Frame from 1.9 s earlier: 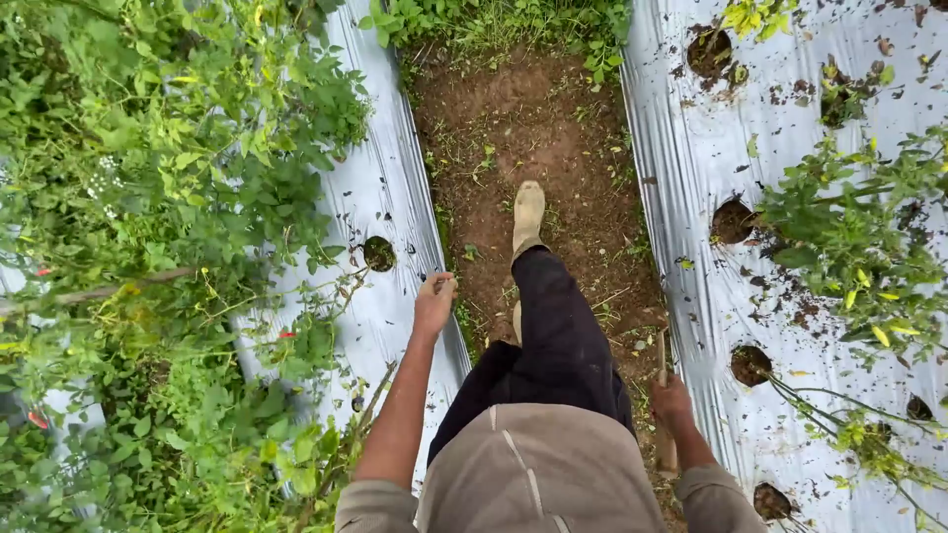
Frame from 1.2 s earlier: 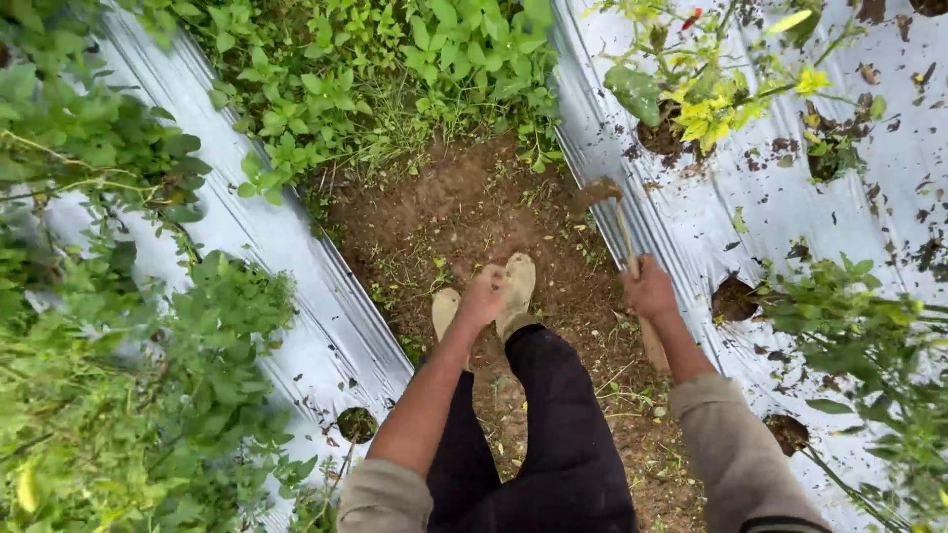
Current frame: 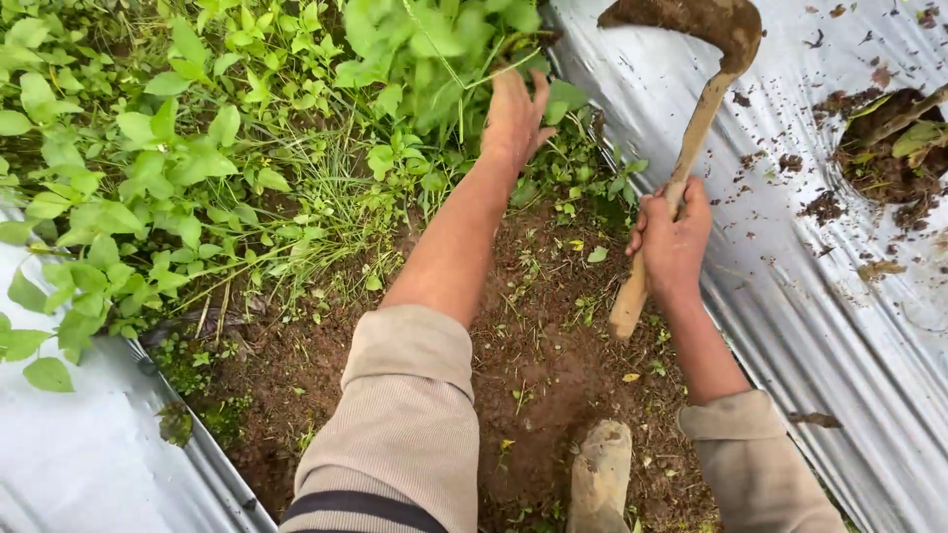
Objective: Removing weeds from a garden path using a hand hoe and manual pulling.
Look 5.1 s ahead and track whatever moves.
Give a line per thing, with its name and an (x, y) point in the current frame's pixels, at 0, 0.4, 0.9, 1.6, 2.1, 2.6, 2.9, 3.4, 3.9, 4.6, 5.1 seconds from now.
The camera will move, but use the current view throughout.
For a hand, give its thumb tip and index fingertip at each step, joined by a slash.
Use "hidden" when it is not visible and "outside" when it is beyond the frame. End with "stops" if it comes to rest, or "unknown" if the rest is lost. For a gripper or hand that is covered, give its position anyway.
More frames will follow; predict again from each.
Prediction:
hand hoe with curved blade and wooden handle: (693, 141) (628, 216) (629, 250) (633, 258) (627, 264) (638, 220) (642, 213) (663, 259) (701, 224) (684, 233) (642, 214)
bunch of leafy green weeds: (444, 59) (422, 81) (418, 96) (420, 135) (429, 153) (424, 153) (427, 154) (435, 156) (442, 145) (439, 137) (398, 142)
left hand: (554, 135)/(534, 67) (512, 152)/(498, 148) (488, 155)/(490, 131) (529, 191)/(551, 105) (552, 183)/(542, 161) (525, 188)/(519, 200) (523, 201)/(513, 215) (505, 257)/(494, 259) (606, 236)/(581, 171) (515, 200)/(519, 185) (512, 151)/(504, 94)
right hand: (648, 199)/(657, 200) (624, 267)/(624, 261) (621, 293)/(622, 283) (628, 301)/(625, 297) (614, 306)/(618, 295) (610, 273)/(608, 267) (614, 268)/(612, 265) (651, 302)/(650, 303) (672, 271)/(683, 283) (653, 286)/(657, 288) (614, 260)/(623, 268)

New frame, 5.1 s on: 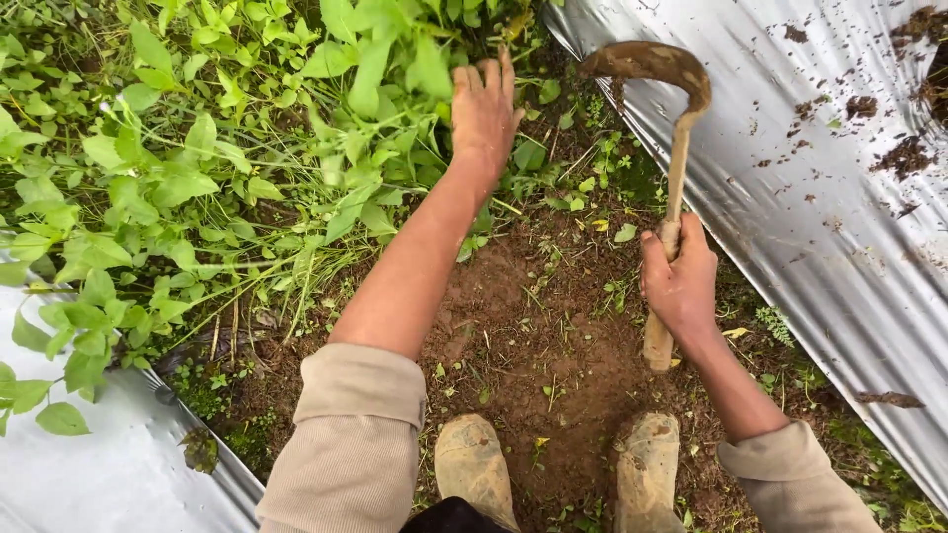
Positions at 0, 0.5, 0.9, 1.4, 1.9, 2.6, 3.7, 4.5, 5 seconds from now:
hand hoe with curved blade and wooden handle: (677, 178) (612, 146) (609, 151) (605, 170) (645, 205) (633, 140) (614, 188) (605, 245) (717, 170)
bunch of leafy green weeds: (388, 126) (395, 160) (396, 170) (398, 186) (385, 207) (376, 194) (376, 221) (354, 228) (395, 204)
left hand: (520, 119)/(504, 53) (501, 128)/(498, 94) (515, 126)/(501, 124) (507, 148)/(498, 160) (497, 172)/(488, 184) (524, 137)/(491, 81) (472, 213)/(470, 223) (456, 233)/(442, 240) (627, 198)/(571, 113)
right hand: (647, 234)/(658, 242) (613, 180)/(601, 197) (605, 196)/(599, 193) (600, 217)/(593, 210) (631, 254)/(630, 253) (608, 203)/(619, 212) (599, 242)/(596, 242) (598, 281)/(594, 286) (680, 230)/(695, 244)

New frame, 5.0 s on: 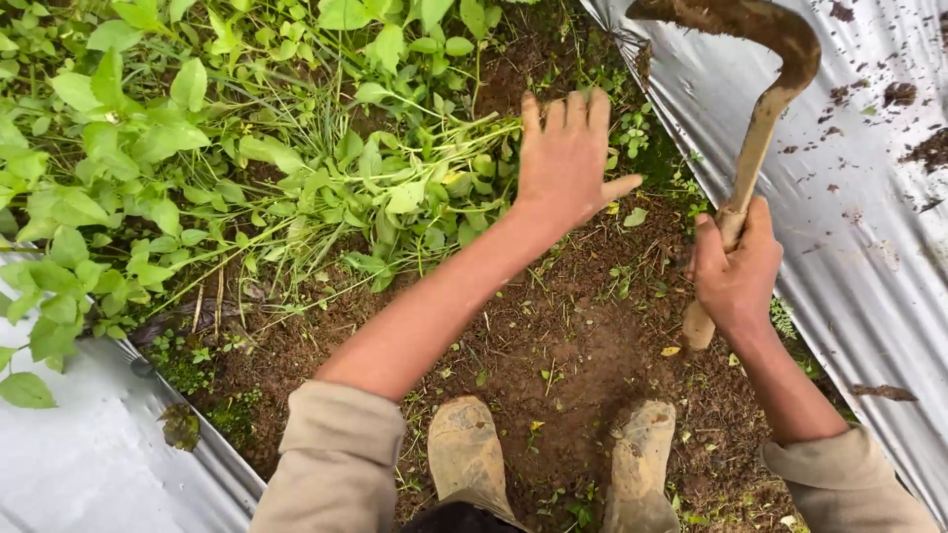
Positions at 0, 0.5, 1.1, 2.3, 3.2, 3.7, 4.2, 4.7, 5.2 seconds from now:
hand hoe with curved blade and wooden handle: (749, 155) (770, 173) (730, 188) (678, 257) (601, 188) (573, 219) (561, 266) (574, 278) (678, 177)
bunch of leafy green weeds: (393, 178) (393, 178) (393, 178) (374, 191) (350, 225) (340, 224) (337, 224) (326, 227) (358, 228)
left hand: (651, 180)/(599, 87) (565, 131)/(582, 149) (616, 66)/(589, 96) (503, 123)/(490, 125) (459, 197)/(456, 190) (474, 221)/(468, 197) (461, 242)/(463, 215) (446, 252)/(450, 224) (584, 204)/(536, 142)
right hand: (704, 217)/(720, 232) (720, 238)/(737, 255) (696, 250)/(708, 260) (665, 296)/(659, 299) (575, 240)/(571, 244) (564, 260)/(558, 267) (554, 305)/(548, 313) (568, 315)/(563, 323) (649, 242)/(650, 241)

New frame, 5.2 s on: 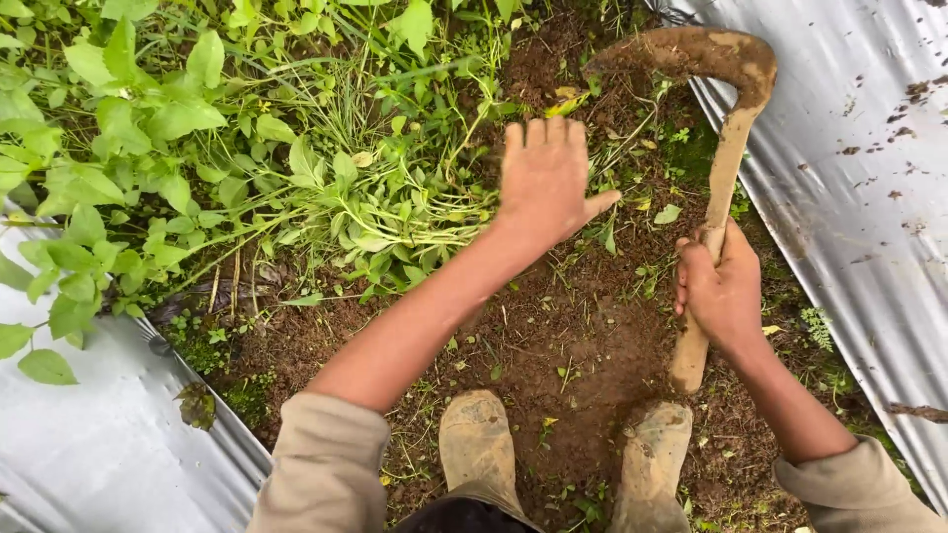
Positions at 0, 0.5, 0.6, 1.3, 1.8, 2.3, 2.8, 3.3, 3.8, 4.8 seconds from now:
hand hoe with curved blade and wooden handle: (724, 175) (791, 172) (841, 166) (746, 185) (734, 197) (705, 189) (697, 225) (621, 264) (592, 316) (640, 269)
bunch of leafy green weeds: (378, 219) (378, 219) (378, 219) (378, 219) (378, 219) (373, 217) (372, 219) (357, 225) (379, 244) (368, 307)
left hand: (618, 199)/(570, 131) (567, 153)/(561, 158) (564, 160)/(580, 125) (590, 167)/(566, 162) (577, 144)/(563, 176) (537, 225)/(504, 235) (506, 227)/(512, 201) (464, 208)/(442, 161) (488, 200)/(493, 175) (480, 328)/(451, 286)
right hand: (686, 244)/(687, 243) (746, 241)/(752, 249) (773, 222)/(779, 236) (706, 241)/(701, 244) (694, 253)/(690, 257) (666, 240)/(659, 244) (675, 279)/(673, 286) (618, 305)/(615, 314) (601, 352)/(608, 361) (644, 314)/(636, 313)

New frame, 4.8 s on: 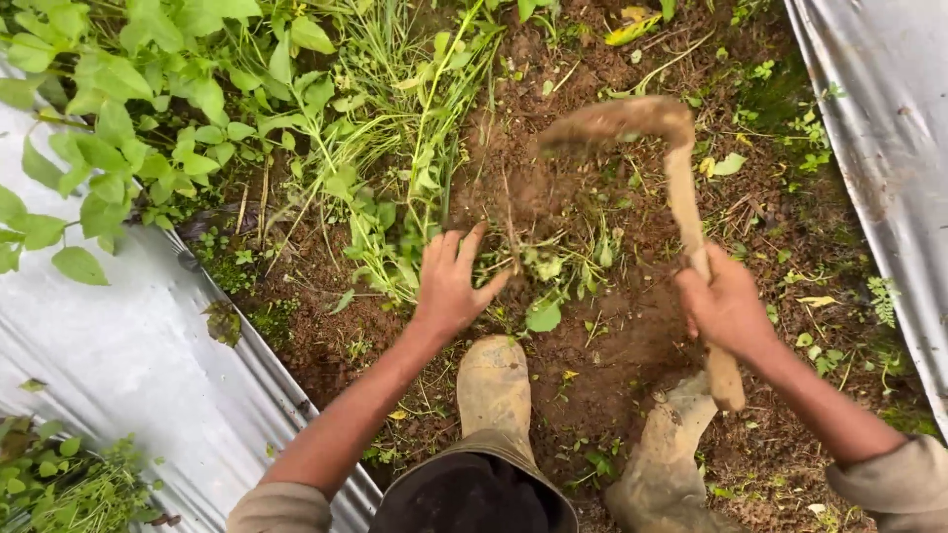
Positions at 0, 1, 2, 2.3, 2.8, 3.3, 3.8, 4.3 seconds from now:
hand hoe with curved blade and wooden handle: (687, 222) (931, 62) outside outside outside outside outside outside
bunch of leafy green weeds: (393, 244) (519, 269) (554, 227) stops
left hand: (508, 272)/(481, 225) (659, 248)/(677, 186) outside outside outside outside outside outside
right hand: (686, 271)/(676, 270) (888, 145)/(888, 144) outside outside outside outside outside (737, 9)/outside

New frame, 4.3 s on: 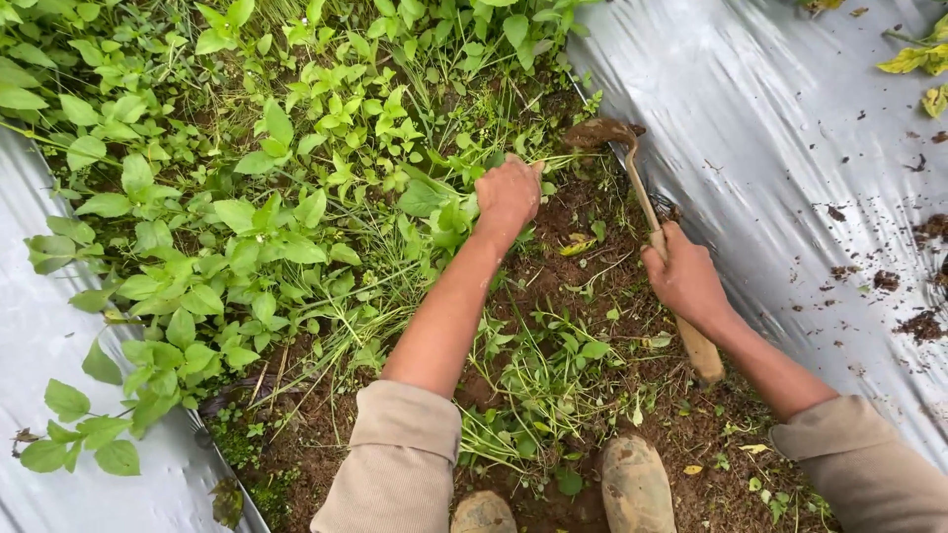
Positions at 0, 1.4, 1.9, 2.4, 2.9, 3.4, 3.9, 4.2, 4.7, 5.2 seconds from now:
hand hoe with curved blade and wooden handle: (652, 222) (667, 193) (656, 222) (711, 191) (674, 237) (684, 294) (714, 115) (646, 188) (594, 192) (606, 189)
bunch of broad-leaved weeds: (452, 200) (444, 198) (443, 194) (445, 194) (441, 190) (432, 194) (428, 192) (426, 191) (437, 203) (438, 213)
left hand: (541, 166)/(517, 193) (513, 179)/(506, 187) (517, 181)/(502, 185) (514, 189)/(497, 190) (509, 186)/(499, 186) (496, 194)/(490, 190) (499, 191)/(492, 177) (524, 193)/(492, 167) (510, 195)/(482, 183) (498, 187)/(495, 199)
right hand: (643, 252)/(653, 242) (650, 241)/(649, 237) (656, 262)/(652, 258) (690, 242)/(696, 247) (670, 274)/(674, 279) (685, 336)/(685, 344) (679, 154)/(683, 165) (638, 230)/(640, 235) (588, 229)/(589, 229) (595, 229)/(592, 230)

